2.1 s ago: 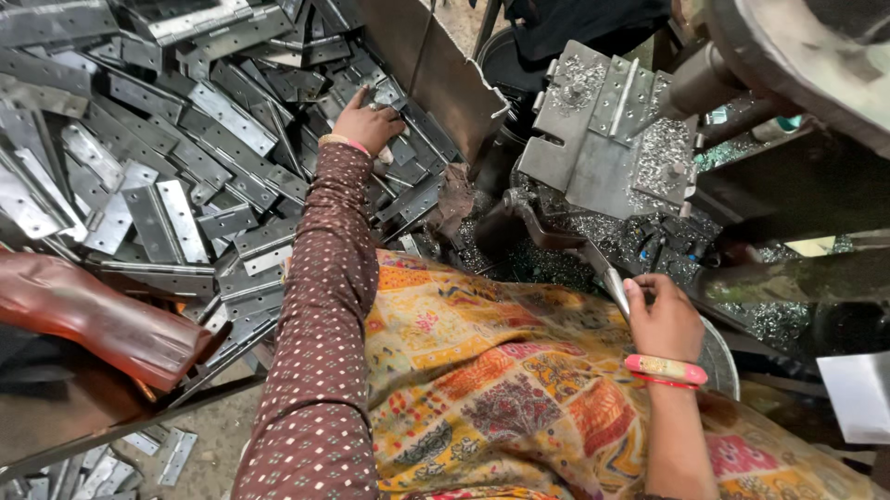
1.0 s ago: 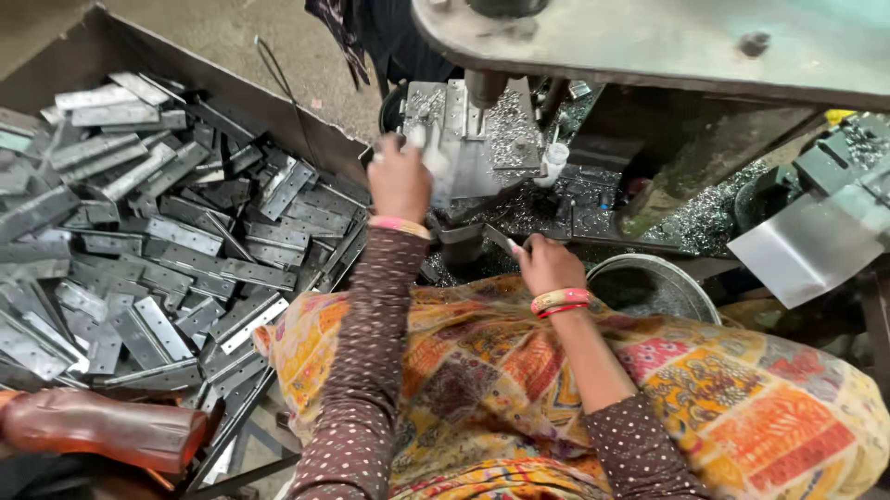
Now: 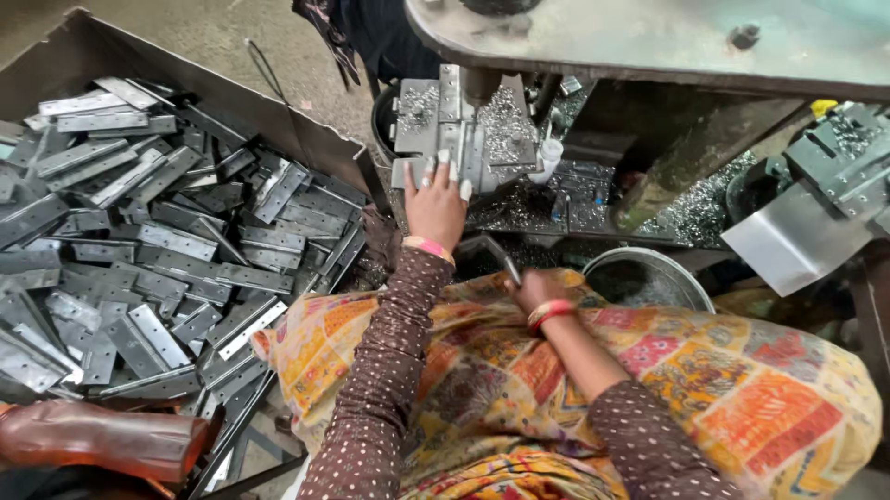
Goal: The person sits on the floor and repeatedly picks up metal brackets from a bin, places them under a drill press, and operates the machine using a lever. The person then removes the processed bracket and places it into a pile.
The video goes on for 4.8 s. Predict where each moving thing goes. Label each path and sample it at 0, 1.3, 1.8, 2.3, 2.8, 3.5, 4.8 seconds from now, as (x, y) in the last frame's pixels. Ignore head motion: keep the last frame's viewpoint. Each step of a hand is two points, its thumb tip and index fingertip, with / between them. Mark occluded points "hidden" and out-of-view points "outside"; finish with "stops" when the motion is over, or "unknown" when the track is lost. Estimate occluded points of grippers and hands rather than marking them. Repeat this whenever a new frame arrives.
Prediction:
bent metal press lever: (491, 246) (486, 244) (485, 246) (499, 239) (497, 233) (499, 229) (488, 242)
steel hinge bracket: (458, 147) (455, 119) (456, 106) (467, 161) (458, 127) (459, 150) (458, 129)
left hand: (464, 179)/(452, 179) (456, 169)/(453, 166) (451, 150)/(451, 149) (464, 203)/(457, 194) (460, 148)/(449, 147) (465, 189)/(453, 181) (458, 184)/(450, 177)
right hand: (506, 282)/(524, 287) (501, 280)/(521, 286) (499, 283)/(519, 296) (525, 224)/(540, 223) (525, 222)/(541, 221) (512, 227)/(532, 227) (499, 275)/(517, 277)

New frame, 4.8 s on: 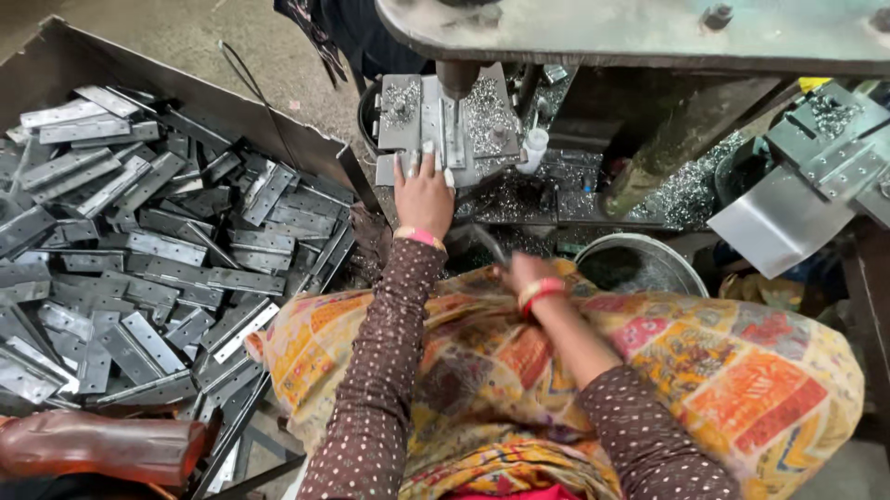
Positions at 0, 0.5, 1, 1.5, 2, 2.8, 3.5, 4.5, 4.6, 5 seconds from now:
steel hinge bracket: (442, 125) (437, 115) (438, 100) (444, 108) (427, 98) (440, 106) (440, 106) (438, 91) (437, 82) hidden
steel hinge bracket: hidden hidden hidden hidden hidden (252, 240) (445, 164) (440, 147) (441, 136) (434, 120)
left hand: (446, 180)/(438, 173) (449, 173)/(441, 172) (438, 145)/(434, 147) (445, 144)/(440, 144) (445, 140)/(434, 130) (271, 232)/(269, 236) (468, 201)/(470, 184) (448, 178)/(435, 168) (446, 173)/(438, 172) (438, 175)/(427, 156)
right hand: (494, 269)/(512, 269) (492, 279)/(508, 278) (495, 271)/(513, 276) (498, 261)/(522, 254) (498, 268)/(517, 269) (501, 248)/(522, 245) (492, 256)/(514, 249) (492, 265)/(512, 261) (495, 258)/(515, 251) (492, 274)/(507, 273)

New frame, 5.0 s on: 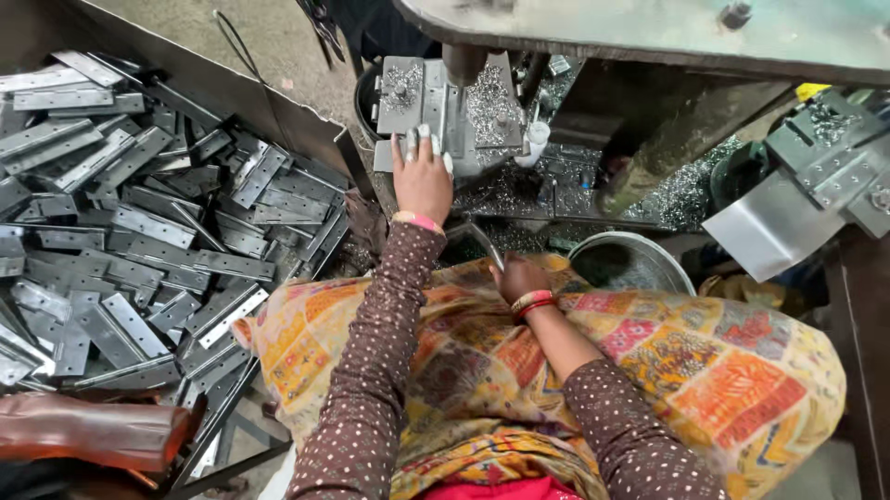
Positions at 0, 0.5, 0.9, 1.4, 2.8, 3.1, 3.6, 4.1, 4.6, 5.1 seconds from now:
bent metal press lever: (474, 232) (477, 243) (482, 221) (479, 236) (495, 223) (489, 226) (482, 229) (484, 229) (490, 221) (484, 238)
steel hinge bracket: (444, 108) (448, 108) (449, 97) (442, 92) (434, 143) (448, 135) (450, 118) (453, 112) (458, 111) (456, 101)
left hand: (445, 165)/(434, 145) (453, 161)/(447, 155) (450, 147)/(448, 147) (440, 133)/(440, 127) (456, 187)/(436, 179) (461, 171)/(447, 165) (451, 173)/(443, 165) (457, 156)/(448, 153) (461, 165)/(455, 161) (457, 157)/(453, 154)
right hand: (493, 269)/(508, 268) (494, 269)/(507, 271) (496, 254)/(516, 247) (493, 266)/(513, 268) (508, 219)/(526, 218) (490, 244)/(519, 242) (496, 265)/(513, 266) (501, 266)/(518, 264) (505, 256)/(524, 252) (498, 268)/(517, 266)

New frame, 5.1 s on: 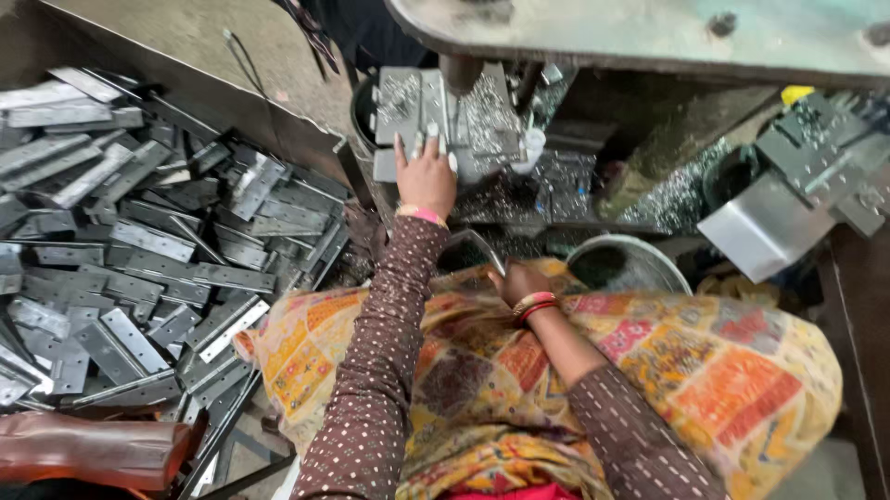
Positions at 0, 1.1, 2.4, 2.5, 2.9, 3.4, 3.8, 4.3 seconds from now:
steel hinge bracket: (441, 106) (428, 100) (428, 100) (428, 100) (428, 100) (430, 87) (431, 80) hidden
steel hinge bracket: hidden hidden (296, 210) (343, 202) (436, 155) (431, 145) (435, 140) (429, 125)
left hand: (445, 161)/(441, 158) (286, 208)/(261, 204) (304, 223)/(307, 200) (353, 216)/(354, 204) (447, 198)/(446, 182) (437, 187)/(427, 176) (436, 176)/(428, 172) (437, 175)/(425, 167)
right hand: (490, 270)/(509, 267) (501, 238)/(516, 230) (491, 236)/(507, 232) (490, 234)/(506, 231) (489, 234)/(508, 233) (484, 277)/(501, 278) (489, 262)/(508, 259) (485, 273)/(499, 272)

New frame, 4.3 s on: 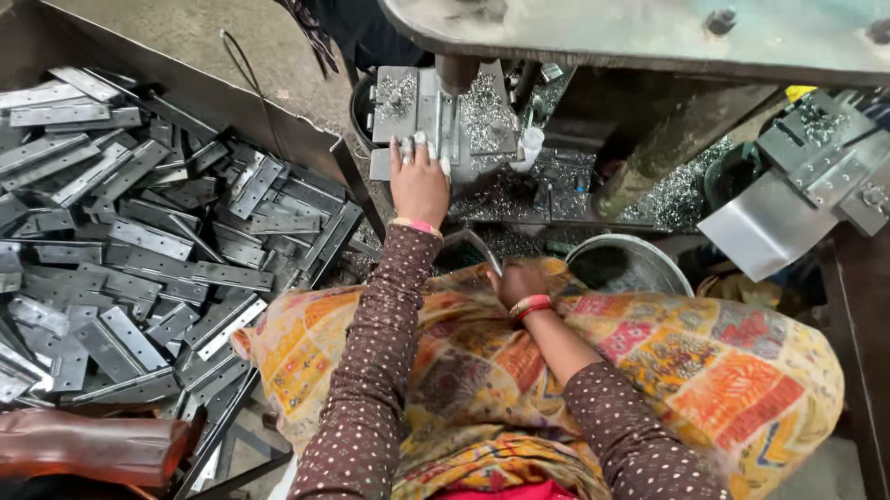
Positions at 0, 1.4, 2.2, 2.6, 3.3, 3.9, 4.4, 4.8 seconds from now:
bent metal press lever: (471, 237) (471, 234) (482, 221) (481, 219) (477, 223) (474, 234) (477, 230) (475, 237)
steel hinge bracket: (437, 122) (436, 90) (440, 128) (417, 142) (436, 117) (437, 130) (441, 126) (439, 119)
left hand: (443, 172)/(432, 164) (436, 135)/(434, 140) (437, 141)/(430, 139) (424, 163)/(391, 147) (445, 167)/(435, 163) (443, 175)/(432, 163) (443, 167)/(435, 164) (451, 164)/(436, 159)
right hand: (490, 271)/(504, 270) (487, 266)/(505, 271) (510, 214)/(525, 210) (509, 215)/(523, 213) (485, 265)/(507, 272) (495, 268)/(508, 263) (495, 267)/(510, 261) (489, 271)/(506, 271)

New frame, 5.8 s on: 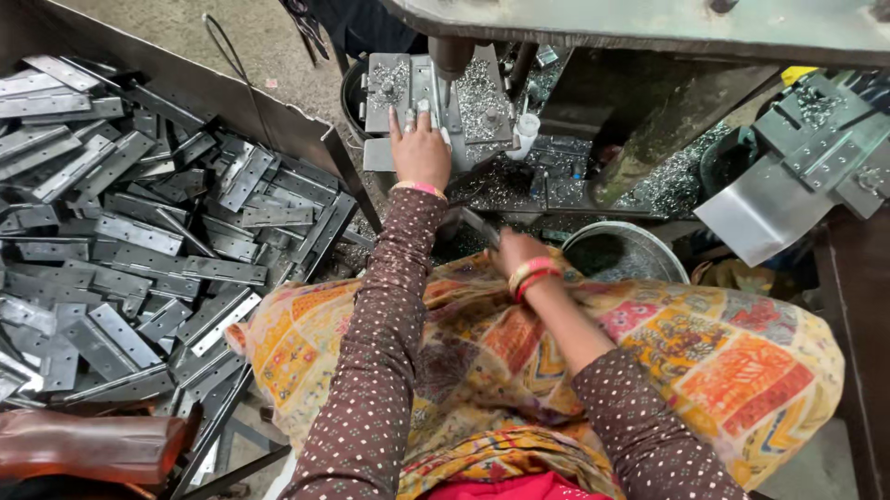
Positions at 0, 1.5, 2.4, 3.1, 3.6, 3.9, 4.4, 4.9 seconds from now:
steel hinge bracket: (432, 89) (429, 85) (429, 85) (429, 85) (426, 68) (427, 57) hidden hidden
steel hinge bracket: hidden hidden (240, 173) (413, 137) (430, 126) (430, 117) (428, 109) (434, 98)
left hand: (446, 138)/(434, 139) (252, 197)/(237, 178) (238, 187)/(232, 172) (420, 166)/(399, 148) (445, 159)/(427, 150) (437, 160)/(424, 150) (438, 150)/(427, 134) (441, 148)/(435, 144)
right hand: (490, 253)/(507, 250) (497, 225)/(512, 215) (499, 222)/(515, 212) (493, 222)/(510, 213) (484, 262)/(507, 262) (488, 262)/(506, 260) (486, 268)/(500, 265) (486, 253)/(506, 252)

